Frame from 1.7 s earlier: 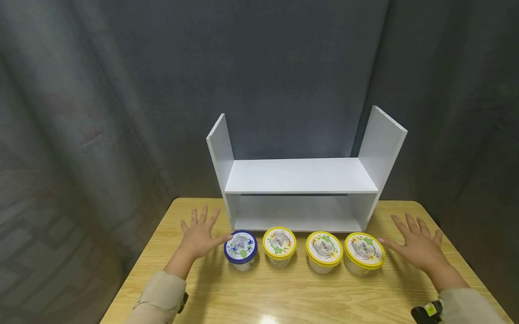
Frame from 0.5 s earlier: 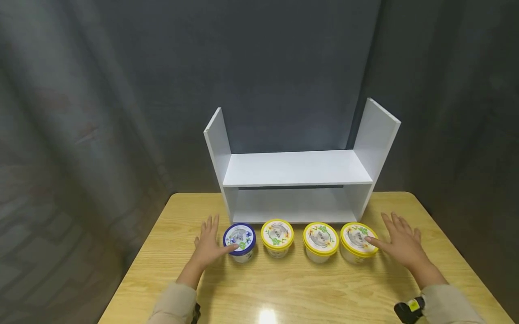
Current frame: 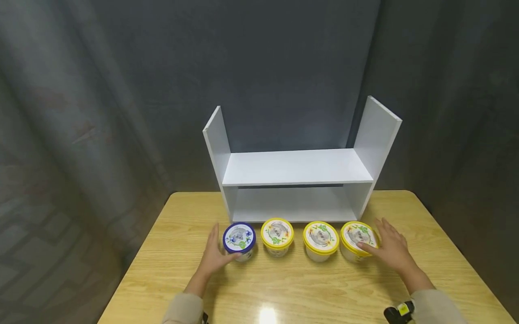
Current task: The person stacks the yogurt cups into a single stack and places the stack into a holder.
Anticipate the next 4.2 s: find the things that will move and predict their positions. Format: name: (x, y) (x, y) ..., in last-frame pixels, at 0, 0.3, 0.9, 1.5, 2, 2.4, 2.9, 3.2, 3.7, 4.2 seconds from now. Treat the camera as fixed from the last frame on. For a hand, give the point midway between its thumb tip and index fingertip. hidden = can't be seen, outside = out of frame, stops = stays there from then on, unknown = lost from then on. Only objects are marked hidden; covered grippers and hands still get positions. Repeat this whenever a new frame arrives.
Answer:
yogurt cup with yellow lid: (358, 241) (358, 241) (358, 241) (357, 241) (359, 240) (362, 234) (359, 225) (350, 221) (332, 219) (311, 217)
right hand: (374, 234) (372, 237) (369, 241) (369, 242) (373, 240) (374, 234) (372, 224) (363, 221) (345, 218) (322, 216)

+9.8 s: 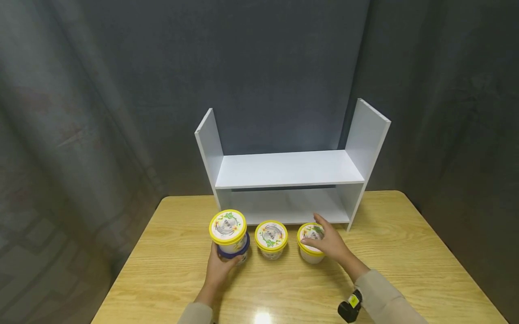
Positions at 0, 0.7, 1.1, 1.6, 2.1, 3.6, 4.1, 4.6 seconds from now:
yogurt cup with yellow lid: (312, 244) (312, 244) (314, 243) (314, 243) (314, 243) (304, 229) (289, 218) (270, 210)
right hand: (313, 229) (319, 235) (319, 239) (320, 241) (321, 242) (311, 225) (296, 213) (278, 205)

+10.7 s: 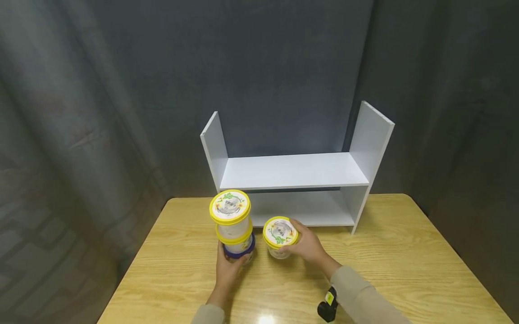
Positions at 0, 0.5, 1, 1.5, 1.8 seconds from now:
yogurt cup with yellow lid: (281, 237) (283, 226) (283, 206) (273, 186) (259, 181)
right hand: (288, 236) (291, 223) (293, 200) (283, 177) (270, 171)

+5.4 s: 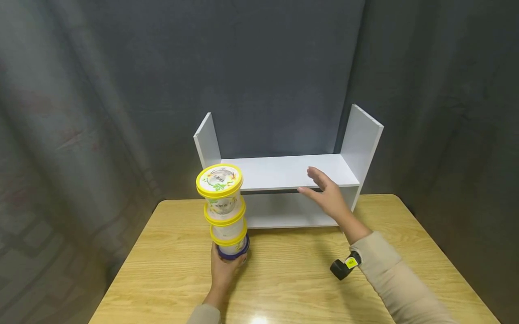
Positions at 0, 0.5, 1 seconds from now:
right hand: (308, 178) (352, 171) (374, 163)

